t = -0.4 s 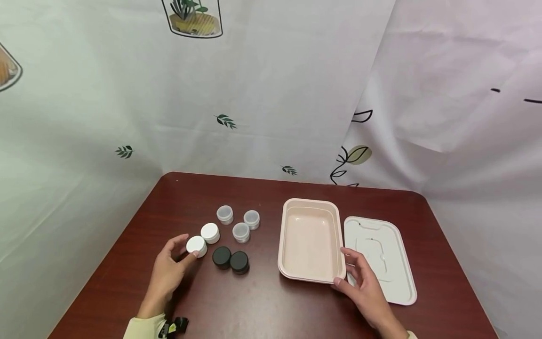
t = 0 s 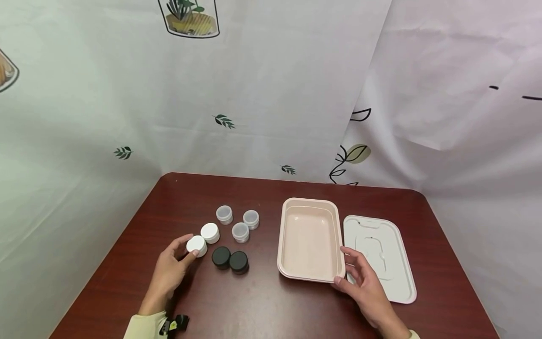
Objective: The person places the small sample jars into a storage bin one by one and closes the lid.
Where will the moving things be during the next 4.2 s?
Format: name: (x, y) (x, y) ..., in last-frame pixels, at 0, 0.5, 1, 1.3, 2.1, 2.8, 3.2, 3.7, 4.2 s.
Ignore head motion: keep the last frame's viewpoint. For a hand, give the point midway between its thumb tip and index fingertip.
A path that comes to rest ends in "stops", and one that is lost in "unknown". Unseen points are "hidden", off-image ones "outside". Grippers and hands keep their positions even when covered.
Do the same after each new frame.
small white jar: (196, 246) (196, 246) (194, 236) (214, 224) (287, 211) (316, 219) (320, 222) (321, 226) (321, 227)
left hand: (188, 246) (186, 246) (185, 237) (206, 224) (283, 211) (313, 218) (318, 222) stops

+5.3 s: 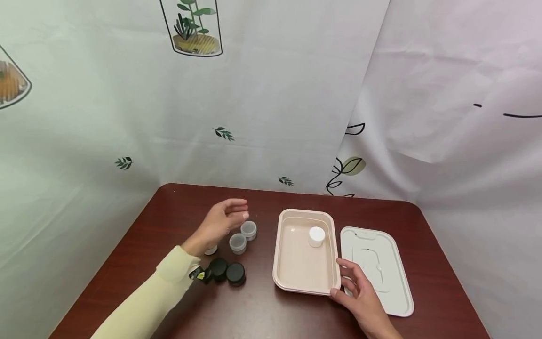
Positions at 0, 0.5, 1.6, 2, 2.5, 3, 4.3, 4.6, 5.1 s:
small white jar: (211, 250) (211, 250) (210, 245) (208, 239) (224, 229) (267, 227) (317, 249) (318, 250) (319, 253)
left hand: (243, 210) (202, 222) (204, 245) (202, 239) (218, 227) (262, 227) (316, 250) (316, 253) (317, 255)

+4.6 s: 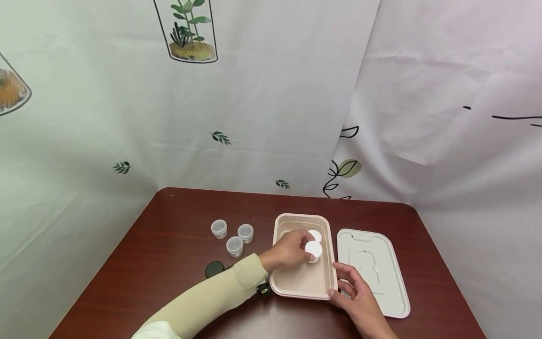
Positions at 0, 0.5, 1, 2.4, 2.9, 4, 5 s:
small black jar: (214, 270) (214, 270) (214, 270) (214, 270) (214, 275) (211, 265) (279, 247)
left hand: (312, 254) (313, 257) (313, 251) (214, 254) (212, 271) (206, 263) (277, 247)

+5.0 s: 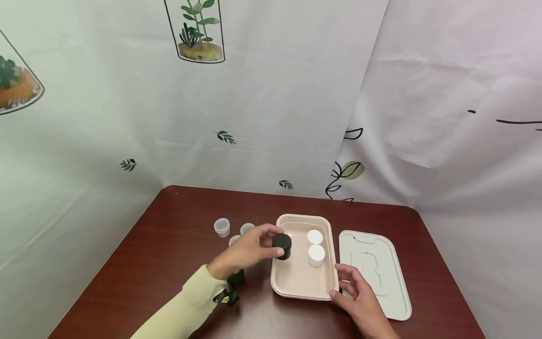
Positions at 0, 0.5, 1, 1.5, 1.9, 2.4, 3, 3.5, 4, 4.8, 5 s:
small black jar: (282, 246) (307, 258) (315, 265) (317, 267) stops
left hand: (280, 246) (306, 260) (314, 269) (315, 273) (318, 275) (317, 267) (290, 241) (254, 238) (231, 253) (231, 273) (231, 276)

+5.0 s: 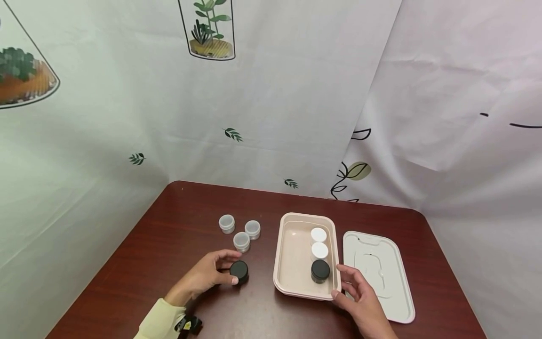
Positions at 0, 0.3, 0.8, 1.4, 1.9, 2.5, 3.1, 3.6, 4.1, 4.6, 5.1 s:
small black jar: (239, 272) (240, 272) (241, 263) (268, 249) (300, 265) (316, 277) (318, 282) stops
left hand: (235, 272) (235, 274) (237, 263) (264, 250) (298, 268) (314, 283) (316, 288) (319, 289) (318, 286) (301, 255) (257, 221)

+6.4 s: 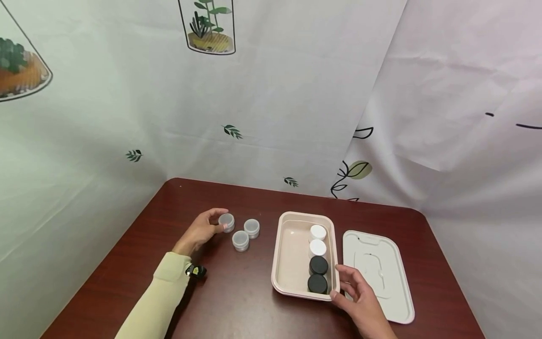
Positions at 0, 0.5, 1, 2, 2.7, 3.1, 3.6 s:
small translucent jar: (226, 222) (227, 221) (229, 215) (282, 217) (298, 226) (303, 229) (306, 233)
left hand: (222, 221) (222, 221) (225, 213) (280, 217) (296, 227) (298, 229) (295, 238)

